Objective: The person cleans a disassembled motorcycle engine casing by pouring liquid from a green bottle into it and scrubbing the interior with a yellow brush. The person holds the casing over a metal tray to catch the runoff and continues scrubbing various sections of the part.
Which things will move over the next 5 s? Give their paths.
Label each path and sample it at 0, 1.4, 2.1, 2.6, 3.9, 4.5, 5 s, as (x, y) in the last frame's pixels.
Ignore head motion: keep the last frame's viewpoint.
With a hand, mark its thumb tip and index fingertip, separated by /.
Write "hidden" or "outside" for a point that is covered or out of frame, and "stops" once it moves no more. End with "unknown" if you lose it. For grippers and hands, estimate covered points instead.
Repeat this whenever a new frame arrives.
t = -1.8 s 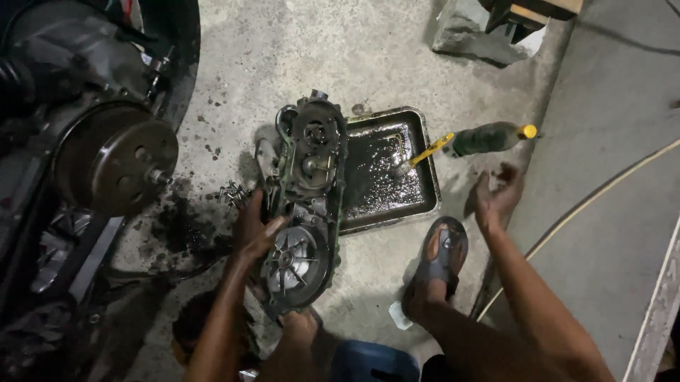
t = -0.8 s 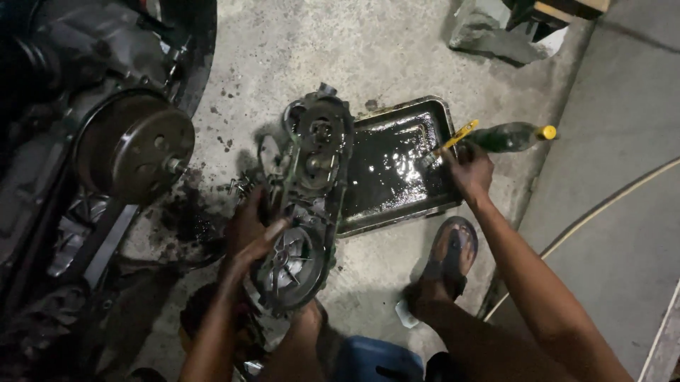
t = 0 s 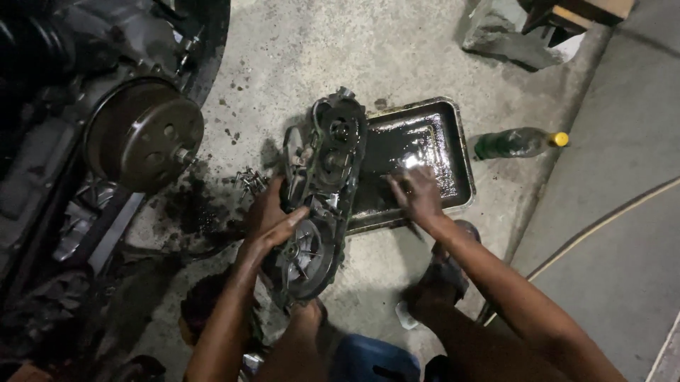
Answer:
yellow brush: hidden (366, 112) (362, 154) (381, 117) (363, 179) (375, 185) (372, 179)
left hand: (309, 209)/(287, 180) (311, 208)/(284, 179) (319, 209)/(287, 176) stops
right hand: (393, 177)/(398, 173) (359, 113)/(359, 113) (345, 151)/(346, 148) (358, 118)/(362, 119) (348, 186)/(349, 172) (360, 190)/(363, 174) (358, 181)/(360, 175)

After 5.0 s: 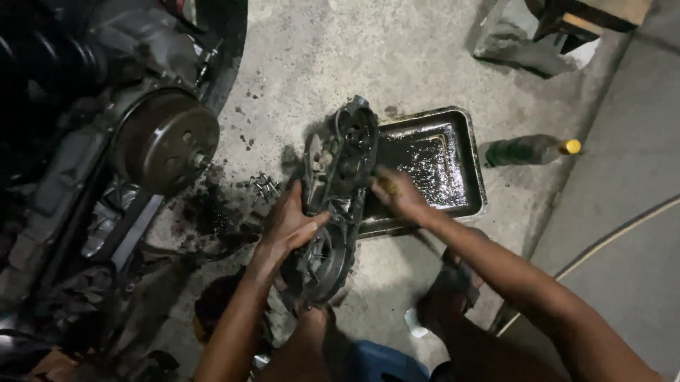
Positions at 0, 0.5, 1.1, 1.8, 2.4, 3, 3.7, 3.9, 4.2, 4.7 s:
yellow brush: (381, 183) (389, 151) (373, 183) (380, 204) (379, 170) (398, 129) (390, 129) (389, 134) (389, 150) (387, 154)
right hand: (369, 185)/(371, 179) (377, 157)/(378, 152) (369, 192)/(370, 185) (369, 204)/(369, 196) (376, 174)/(378, 172) (385, 138)/(389, 136) (373, 129)/(378, 130) (380, 141)/(384, 135) (380, 158)/(381, 147) (386, 151)/(377, 138)

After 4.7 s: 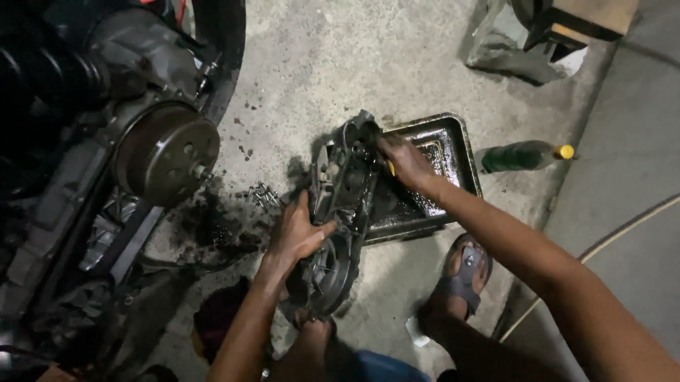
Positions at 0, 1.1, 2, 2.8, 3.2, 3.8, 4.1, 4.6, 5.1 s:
yellow brush: (387, 161) (396, 156) (386, 173) (387, 197) (380, 204) (381, 170) (381, 177) (382, 165) (385, 140)
right hand: (386, 159)/(377, 146) (385, 166)/(387, 159) (383, 183)/(385, 177) (378, 207)/(378, 201) (376, 211)/(373, 200) (363, 167)/(366, 167) (365, 175)/(367, 176) (363, 165)/(369, 168) (374, 141)/(380, 137)

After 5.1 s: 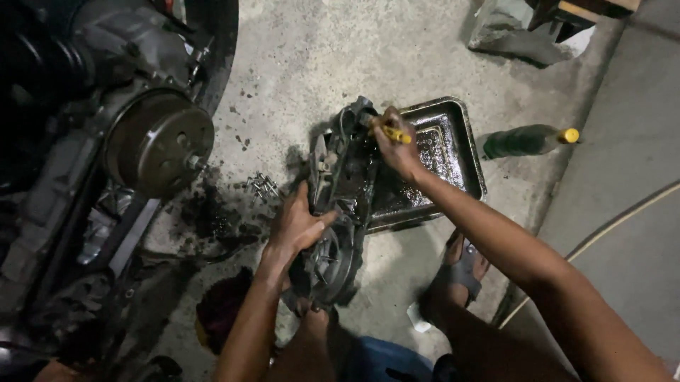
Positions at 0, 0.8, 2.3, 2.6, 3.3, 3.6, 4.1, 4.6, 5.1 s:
motorcycle engine casing: (339, 203) (340, 203) (341, 202) (341, 203) (343, 201) (341, 200) (310, 214) (344, 211) (340, 205)
yellow brush: (386, 129) (386, 134) (376, 167) (382, 157) (390, 150) (385, 142) (376, 151) (388, 138) (382, 151)
right hand: (375, 130)/(380, 127) (383, 145)/(384, 135) (366, 167)/(370, 163) (372, 161)/(375, 156) (371, 157)/(374, 153) (379, 139)/(380, 136) (367, 151)/(372, 146) (371, 142)/(374, 140) (366, 151)/(370, 145)

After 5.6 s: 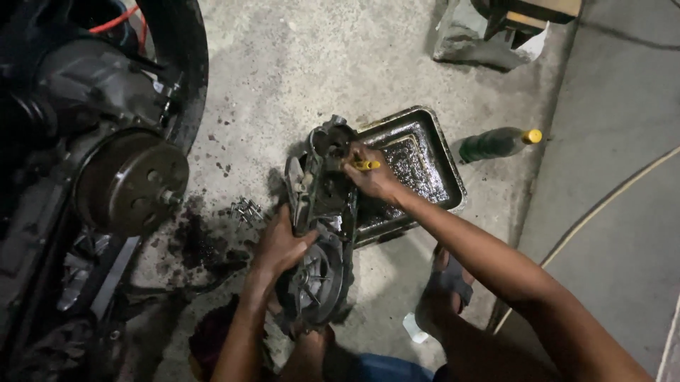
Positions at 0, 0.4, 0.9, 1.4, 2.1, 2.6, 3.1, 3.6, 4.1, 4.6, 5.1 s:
motorcycle engine casing: (321, 223) (326, 224) (352, 206) (349, 203) (350, 207) (352, 201) (350, 202) stops
yellow brush: (357, 163) (405, 170) (424, 177) (403, 180) (409, 162) (397, 179) (386, 164) (373, 141) (370, 125) (356, 123) (367, 139)
left hand: (317, 231)/(287, 206) (320, 233)/(292, 208) (338, 215)/(319, 191) (323, 210)/(316, 198) (341, 187)/(340, 161) (351, 190)/(350, 167) (350, 190)/(347, 169) (346, 196)/(344, 172) (347, 198)/(341, 161) (348, 197)/(344, 168) (349, 198)/(341, 170)
right hand: (345, 166)/(348, 163) (382, 166)/(383, 172) (411, 178)/(414, 179) (391, 184)/(397, 178) (391, 161)/(394, 158) (380, 182)/(383, 178) (369, 170)/(373, 166) (356, 144)/(362, 136) (360, 136)/(364, 131) (341, 133)/(350, 133) (353, 135)/(355, 126)

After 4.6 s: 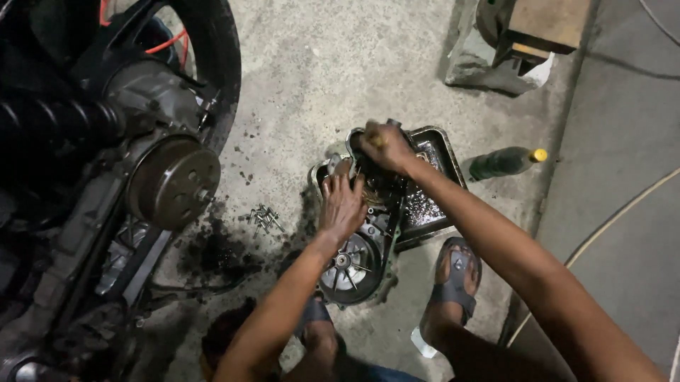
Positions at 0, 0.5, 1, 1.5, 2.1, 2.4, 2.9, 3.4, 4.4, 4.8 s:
yellow brush: (374, 141) (384, 156) (398, 150) (397, 177) (393, 153) (392, 152) (402, 139) (402, 185) (412, 186) (415, 185)
right hand: (360, 149)/(369, 150) (371, 152)/(373, 144) (381, 156)/(385, 153) (381, 181)/(384, 177) (380, 154)/(383, 152) (381, 160)/(382, 149) (390, 144)/(394, 138) (391, 192)/(392, 191) (398, 191)/(402, 191) (405, 192)/(405, 187)

